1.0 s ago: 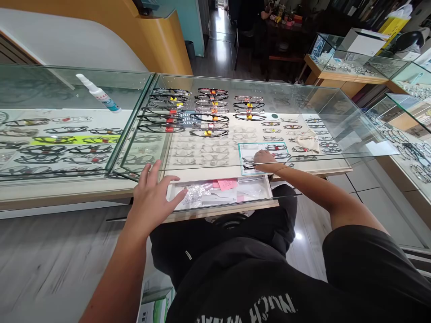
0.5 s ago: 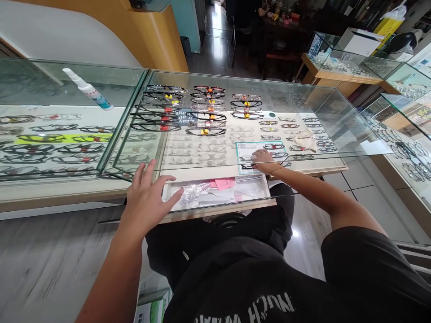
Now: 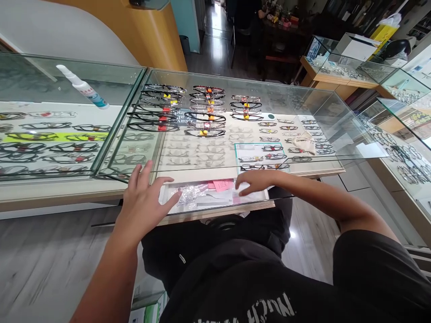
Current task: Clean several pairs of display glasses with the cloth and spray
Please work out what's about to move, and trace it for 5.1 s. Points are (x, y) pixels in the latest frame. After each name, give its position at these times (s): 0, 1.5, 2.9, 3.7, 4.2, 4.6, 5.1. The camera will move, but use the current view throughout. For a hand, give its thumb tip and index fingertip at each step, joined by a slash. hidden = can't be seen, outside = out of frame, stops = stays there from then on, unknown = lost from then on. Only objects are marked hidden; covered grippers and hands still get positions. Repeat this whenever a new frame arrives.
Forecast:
black glasses with yellow tag: (246, 117) (251, 134) (230, 184) (246, 148) (247, 147) (247, 147) (244, 146)
right hand: (241, 193)/(238, 188) (254, 135)/(254, 135) (236, 187)/(237, 185) (253, 148)/(251, 151) (252, 150)/(250, 150) (249, 149)/(249, 147) (237, 146)/(243, 136)

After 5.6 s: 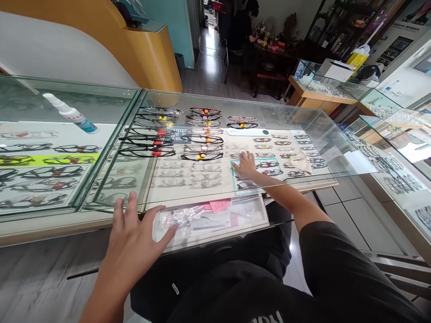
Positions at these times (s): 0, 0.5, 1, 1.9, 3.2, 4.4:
left hand: (172, 226)/(164, 209) (172, 224)/(164, 209) (174, 225)/(161, 208) (166, 223)/(132, 208) (163, 220)/(127, 206) (161, 221)/(133, 206)
right hand: (233, 162)/(239, 155) (228, 170)/(233, 162) (211, 174)/(218, 166) (237, 156)/(239, 157) (240, 124)/(245, 126) (243, 130)/(245, 131)

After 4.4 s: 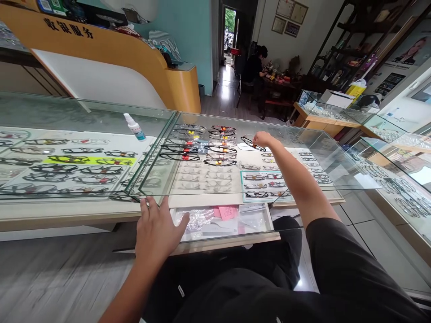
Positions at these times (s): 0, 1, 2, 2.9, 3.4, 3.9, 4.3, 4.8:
bunch of two dark and brown glasses: (253, 144) (232, 218) (236, 154) (251, 157) stops
left hand: (184, 210)/(163, 198) (186, 213)/(170, 197) (186, 211)/(156, 198) stops
right hand: (253, 143)/(254, 145) (235, 218)/(238, 218) (229, 163)/(228, 157) (252, 158)/(249, 158) (247, 155)/(246, 157) (250, 155)/(249, 158) (252, 158)/(251, 160) (213, 170)/(217, 165)

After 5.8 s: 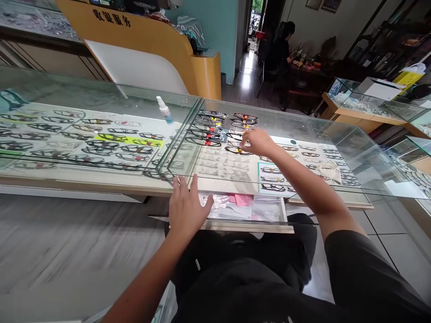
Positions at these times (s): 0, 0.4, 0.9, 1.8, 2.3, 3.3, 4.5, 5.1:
bunch of yellow-tagged black and pale glasses: (238, 147) (239, 149) (235, 195) (244, 182) stops
right hand: (242, 147)/(243, 147) (243, 151)/(244, 149) (243, 194)/(242, 193) (247, 182)/(247, 183) (246, 180)/(246, 180) (244, 184)/(246, 183) (226, 205)/(234, 208) (242, 136)/(245, 136)

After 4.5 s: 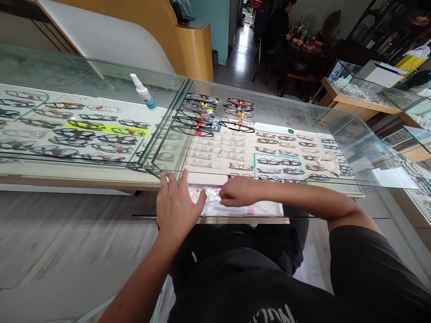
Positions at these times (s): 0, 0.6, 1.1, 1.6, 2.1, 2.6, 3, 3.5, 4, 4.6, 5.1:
bunch of orange-tagged black and pink glasses: (238, 125) (237, 124) (243, 128) (245, 136) (238, 198) (232, 168) (236, 154) (237, 155) (238, 155) (237, 153) (239, 151)
right hand: (220, 201)/(228, 203) (237, 125)/(239, 125) (245, 131)/(245, 129) (244, 138)/(245, 136) (249, 201)/(247, 201) (239, 169)/(236, 169) (242, 158)/(239, 156) (242, 157)/(240, 156) (236, 153)/(239, 148) (231, 154)/(234, 149) (227, 201)/(224, 205)

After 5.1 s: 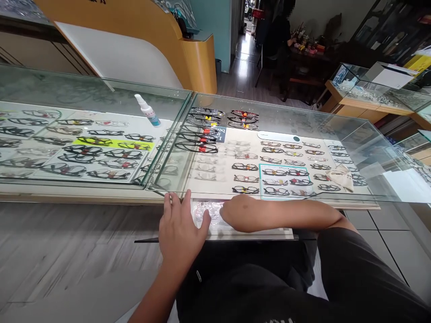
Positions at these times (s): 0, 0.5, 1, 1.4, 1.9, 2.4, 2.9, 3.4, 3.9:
bunch of two dark-framed glasses: (243, 123) (239, 123) (240, 124) (243, 131) (236, 216) (221, 177) (235, 144) (244, 144) (245, 145)
left hand: (204, 209)/(188, 191) (204, 209)/(188, 191) (204, 209)/(189, 191) (205, 209)/(189, 191) (209, 211)/(190, 190) (208, 210)/(179, 190) (206, 211)/(177, 193) stops
right hand: (233, 220)/(230, 224) (243, 126)/(244, 121) (243, 127)/(244, 127) (245, 131)/(246, 133) (249, 218)/(250, 221) (226, 181)/(225, 183) (238, 150)/(236, 151) (248, 146)/(246, 149) (246, 148)/(246, 150)

